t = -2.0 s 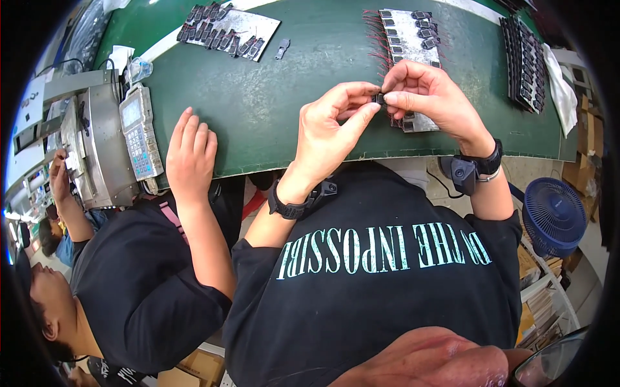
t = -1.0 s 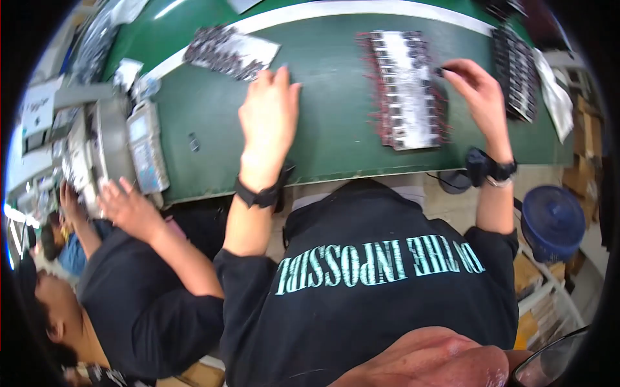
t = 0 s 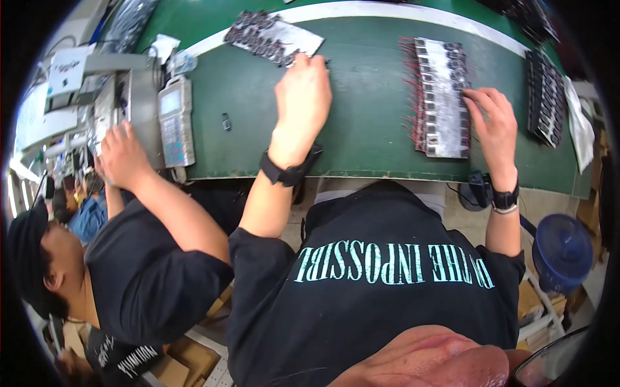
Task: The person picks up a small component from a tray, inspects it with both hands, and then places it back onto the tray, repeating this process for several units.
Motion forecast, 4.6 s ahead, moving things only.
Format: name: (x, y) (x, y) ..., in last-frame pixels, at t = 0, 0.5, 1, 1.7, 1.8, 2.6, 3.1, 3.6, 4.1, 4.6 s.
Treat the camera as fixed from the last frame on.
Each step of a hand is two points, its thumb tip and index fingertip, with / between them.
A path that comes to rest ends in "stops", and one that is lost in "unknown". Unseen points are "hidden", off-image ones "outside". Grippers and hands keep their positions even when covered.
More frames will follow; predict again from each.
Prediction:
black plastic housing: hidden (327, 75) (360, 84) (405, 118) (412, 114) (409, 123) (410, 121) stops
small wired speaker: hidden hidden (462, 99) (452, 103) (428, 112) (409, 123) (411, 120) stops
left hand: (325, 73)/(319, 67) (326, 79)/(319, 77) (364, 97)/(360, 85) (404, 124)/(410, 103) (405, 123)/(411, 103) (404, 130)/(409, 95) (404, 123)/(406, 101) (401, 117)/(403, 111) stops
right hand: (470, 101)/(470, 92) (464, 97)/(466, 89) (465, 104)/(466, 96) (460, 109)/(453, 98) (440, 116)/(434, 105) (420, 125)/(413, 117) (422, 125)/(416, 114) (418, 125)/(414, 114) stops

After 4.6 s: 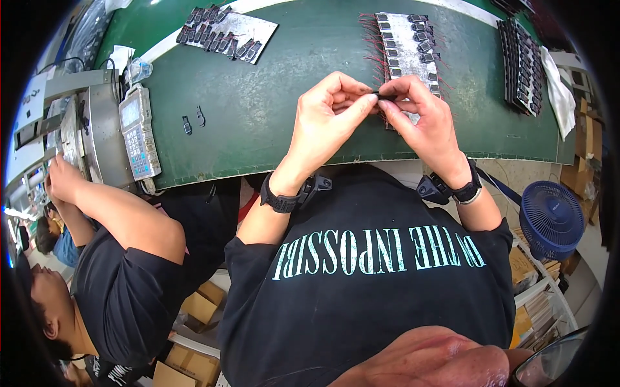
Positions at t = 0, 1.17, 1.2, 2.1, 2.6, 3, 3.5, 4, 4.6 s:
black plastic housing: (382, 96) (376, 97) (376, 97) (376, 96) (379, 100) (388, 108) (429, 59) (426, 58) (423, 63)
small wired speaker: (382, 96) (377, 97) (377, 97) (377, 96) (379, 100) (387, 109) (425, 59) (421, 58) hidden
left hand: (367, 98)/(368, 90) (366, 99)/(368, 92) (367, 99)/(368, 93) (366, 99)/(366, 92) (367, 105)/(369, 97) (383, 116)/(380, 104) (369, 98)/(370, 87) stops
right hand: (385, 104)/(384, 89) (388, 101)/(386, 94) (388, 100)/(386, 94) (388, 96)/(385, 90) (386, 102)/(386, 91) (394, 115)/(391, 99) (439, 71)/(436, 64) (434, 72)/(433, 63) (427, 38)/(416, 22)

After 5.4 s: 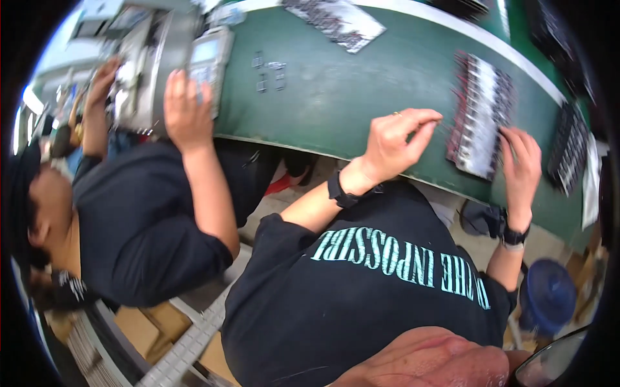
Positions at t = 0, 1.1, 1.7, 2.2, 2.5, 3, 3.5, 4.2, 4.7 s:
black plastic housing: (280, 81) (318, 87) (375, 100) (366, 134) (367, 133) (434, 117) (443, 119) (450, 131) (465, 137)
small wired speaker: hidden (491, 129) (512, 128) (451, 130) (458, 134) (440, 133) (443, 120) (450, 131) (465, 137)
left hand: (426, 119)/(433, 113) (315, 91)/(313, 86) (369, 106)/(364, 92) (365, 95)/(365, 85) (363, 135)/(367, 121) (419, 110)/(422, 102) (434, 118)/(439, 110) (442, 127)/(449, 120) (453, 138)/(456, 126)
right hand: (508, 141)/(508, 130) (494, 135)/(498, 127) (516, 137)/(518, 128) (452, 140)/(451, 128) (462, 141)/(462, 128) (446, 142)/(448, 130) (454, 127)/(451, 122) (453, 133)/(454, 119) (472, 144)/(475, 132)

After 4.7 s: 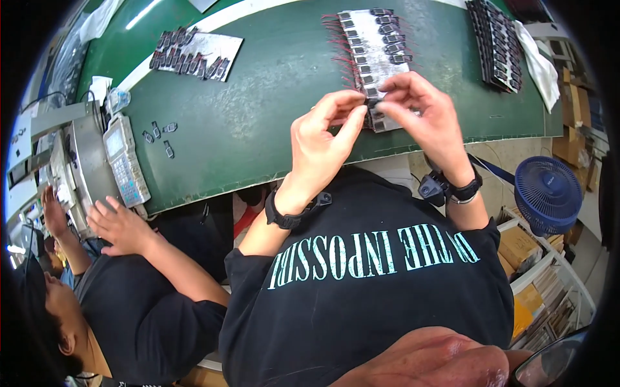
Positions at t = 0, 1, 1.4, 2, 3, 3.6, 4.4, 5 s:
black plastic housing: (374, 101) (395, 77) (402, 69) stops
black plastic housing: (170, 128) (170, 128) (192, 117) (236, 110) (340, 103) (348, 114) stops
small wired speaker: hidden hidden (413, 80) (425, 76) (343, 103) (349, 114) stops
left hand: (360, 109)/(359, 95) (204, 116)/(200, 106) (212, 125)/(211, 114) (244, 117)/(230, 113) (344, 114)/(337, 92) (347, 126)/(341, 107) stops
right hand: (385, 104)/(383, 89) (425, 78)/(421, 67) (420, 81)/(421, 74) (427, 85)/(427, 72) (354, 104)/(349, 98) (356, 116)/(346, 98) (359, 109)/(353, 100) (355, 113)/(352, 108)

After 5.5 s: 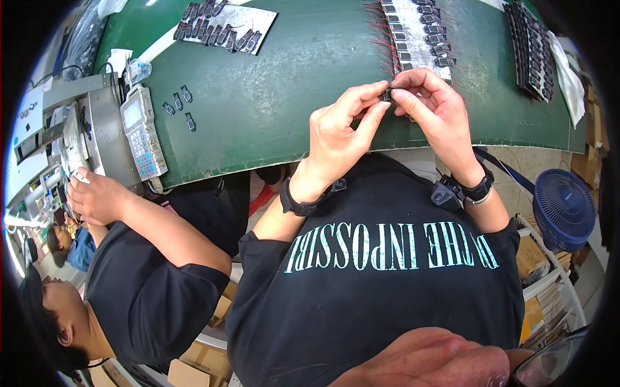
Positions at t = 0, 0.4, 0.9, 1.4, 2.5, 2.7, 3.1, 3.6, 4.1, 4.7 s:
black plastic housing: (387, 95) (390, 97) (349, 83) hidden (348, 87) hidden hidden hidden hidden hidden
small wired speaker: (387, 95) (391, 97) (403, 86) (387, 113) (400, 115) (403, 105) (397, 107) (405, 115) (404, 114) (403, 119)
right hand: (397, 95)/(394, 85) (399, 93)/(392, 85) (411, 89)/(409, 78) (397, 109)/(394, 90) (404, 110)/(411, 100) (408, 104)/(412, 87) (404, 107)/(407, 89) (406, 112)/(404, 97) (408, 108)/(401, 102) (411, 118)/(391, 109)

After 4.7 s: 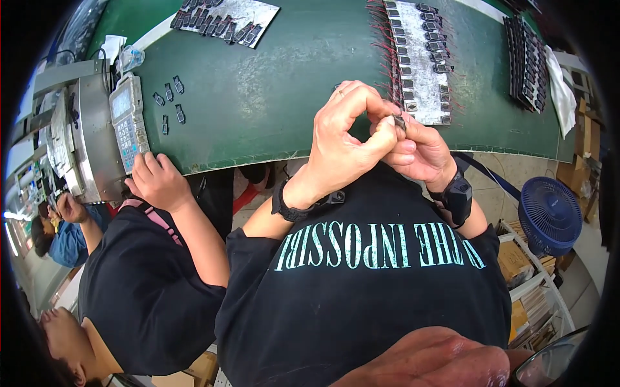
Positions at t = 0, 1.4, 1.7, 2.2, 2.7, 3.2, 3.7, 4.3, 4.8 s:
black plastic housing: hidden (371, 88) (376, 88) (381, 93) (379, 89) (377, 91) (378, 94) (386, 100) (446, 79)
small wired speaker: (399, 122) (377, 87) (377, 88) (381, 93) (379, 89) (377, 91) (378, 94) (386, 100) (442, 78)
left hand: (384, 121)/(382, 120) (364, 102)/(361, 83) (368, 100)/(368, 82) (371, 100)/(374, 85) (368, 93)/(368, 85) (365, 95)/(365, 91) (368, 92)/(371, 94) (377, 101)/(377, 99) (359, 96)/(361, 91)
right hand: (406, 121)/(387, 111) (391, 95)/(386, 84) (391, 91)/(386, 82) (390, 96)/(384, 88) (391, 99)/(394, 89) (396, 99)/(397, 89) (392, 95)/(389, 87) (387, 106)/(385, 89) (451, 85)/(450, 77)

